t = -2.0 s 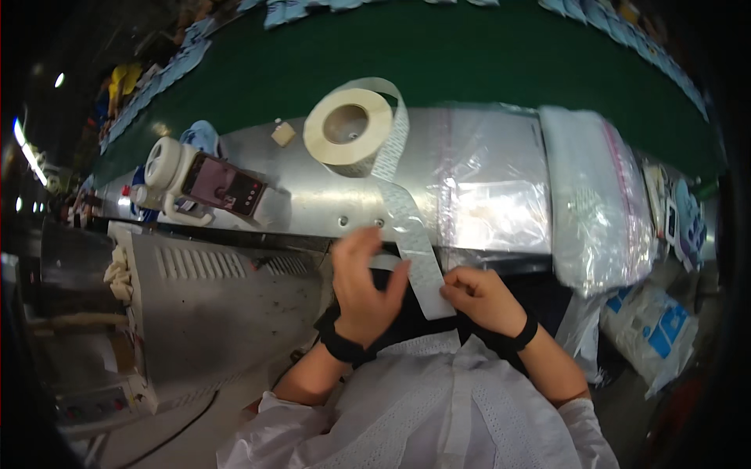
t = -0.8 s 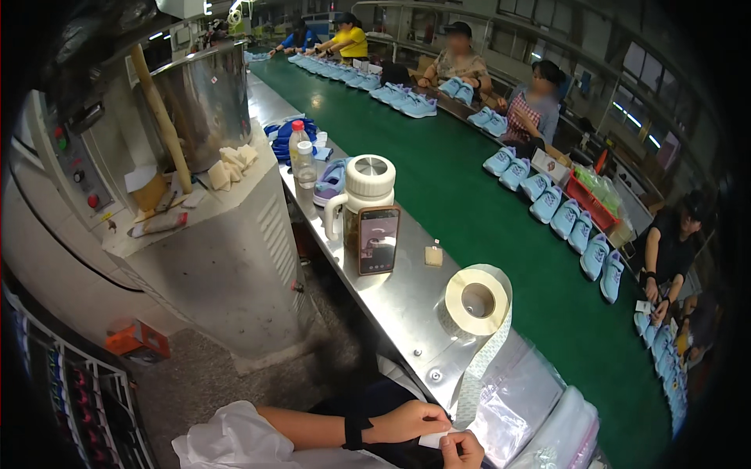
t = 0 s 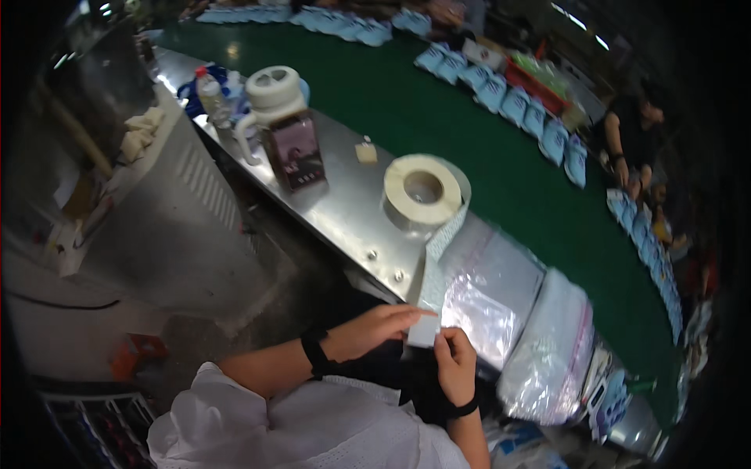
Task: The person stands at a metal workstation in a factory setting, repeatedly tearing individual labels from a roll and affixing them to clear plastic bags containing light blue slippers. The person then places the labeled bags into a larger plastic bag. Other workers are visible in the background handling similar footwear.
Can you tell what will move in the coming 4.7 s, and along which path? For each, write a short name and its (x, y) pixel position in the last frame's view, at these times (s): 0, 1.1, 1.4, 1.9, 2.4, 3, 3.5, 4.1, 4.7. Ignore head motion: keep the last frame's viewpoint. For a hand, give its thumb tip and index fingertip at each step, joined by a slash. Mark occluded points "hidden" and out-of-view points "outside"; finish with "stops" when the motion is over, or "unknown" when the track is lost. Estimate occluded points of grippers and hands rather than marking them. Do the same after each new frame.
roll of white labels with trailing strip: (437, 252) (442, 253) (432, 240) (418, 269) (425, 259) (449, 250) (430, 249) stops
small white label: (424, 331) (408, 289) (420, 274) (358, 292) (387, 322) (390, 319) (409, 293) (458, 272) hidden
small white label: hidden hidden hidden hidden (400, 336) (400, 332) (442, 281) (481, 279) (501, 315)
left hand: (416, 318)/(432, 316) (399, 287)/(419, 279) (402, 275)/(418, 264) (349, 301)/(359, 313) (377, 320)/(394, 311) (373, 305)/(396, 314) (395, 264)/(424, 268) (446, 260)/(468, 271) (506, 268)/(513, 302)
right hand: (435, 341)/(435, 341) (423, 341)/(423, 341) (423, 339)/(424, 337) (392, 354)/(397, 348) (408, 344)/(411, 341) (403, 328)/(404, 332) (394, 354)/(397, 351) (500, 331)/(500, 335) (486, 341)/(504, 330)

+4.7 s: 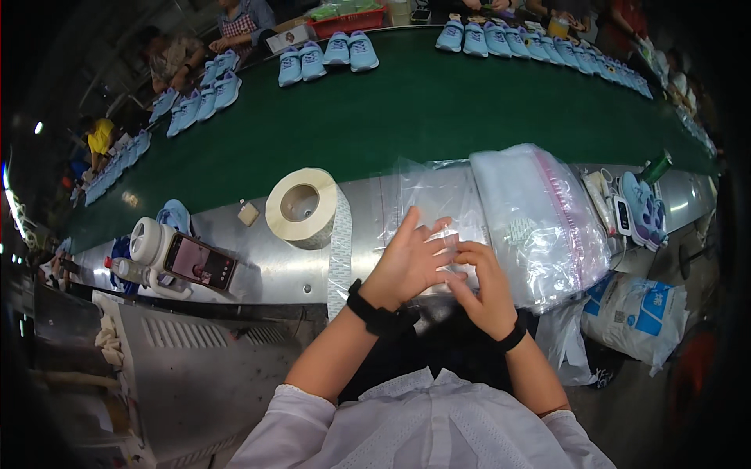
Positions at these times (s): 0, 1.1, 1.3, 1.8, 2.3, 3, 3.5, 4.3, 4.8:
small white label: hidden (374, 244) (388, 239) (454, 239) (445, 245) (445, 245) hidden hidden hidden
stack of clear plastic bags with pink strips: (499, 229) (499, 229) (499, 229) (499, 229) (499, 229) (499, 229) (499, 229) (470, 237) (486, 234)
left hand: (412, 208)/(453, 224) (355, 244)/(385, 227) (373, 241)/(392, 231) (449, 229)/(457, 236) (403, 232)/(430, 240) (389, 240)/(402, 222) (409, 225)/(425, 214) (408, 229)/(432, 219) (388, 247)/(414, 242)
right hand: (453, 282)/(460, 260) (419, 263)/(432, 254) (445, 255)/(451, 257) (460, 248)/(460, 246) (445, 289)/(445, 262) (503, 278)/(507, 261) (577, 259)/(577, 241) (457, 276)/(455, 240) (478, 296)/(486, 268)

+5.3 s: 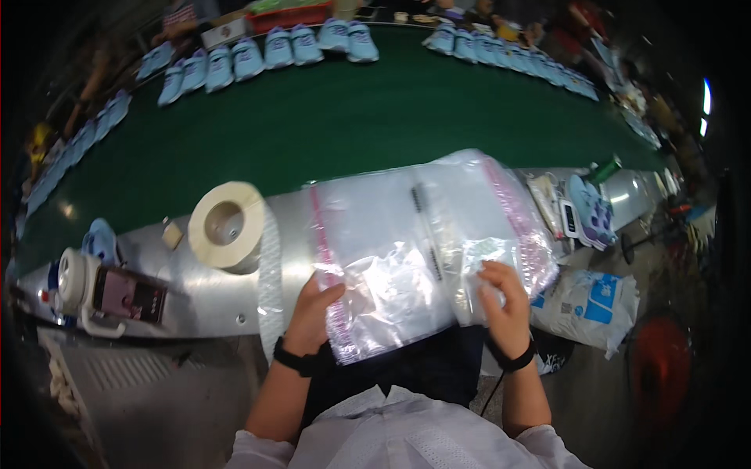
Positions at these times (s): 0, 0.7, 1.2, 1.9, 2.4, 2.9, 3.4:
stack of clear plastic bags with pink strips: (428, 254) (434, 242) (441, 236) (441, 230) (427, 238) (429, 252) (428, 253)
left hand: (344, 288)/(344, 269) (363, 272)/(358, 248) (367, 268)/(368, 248) (368, 263)/(367, 243) (359, 255)/(368, 248) (343, 289)/(343, 263) (332, 285)/(334, 268)
right hand: (483, 292)/(483, 277) (532, 252)/(535, 244) (540, 244)/(548, 235) (537, 233)/(537, 218) (556, 215)/(551, 197) (535, 231)/(537, 224) (524, 258)/(549, 251)

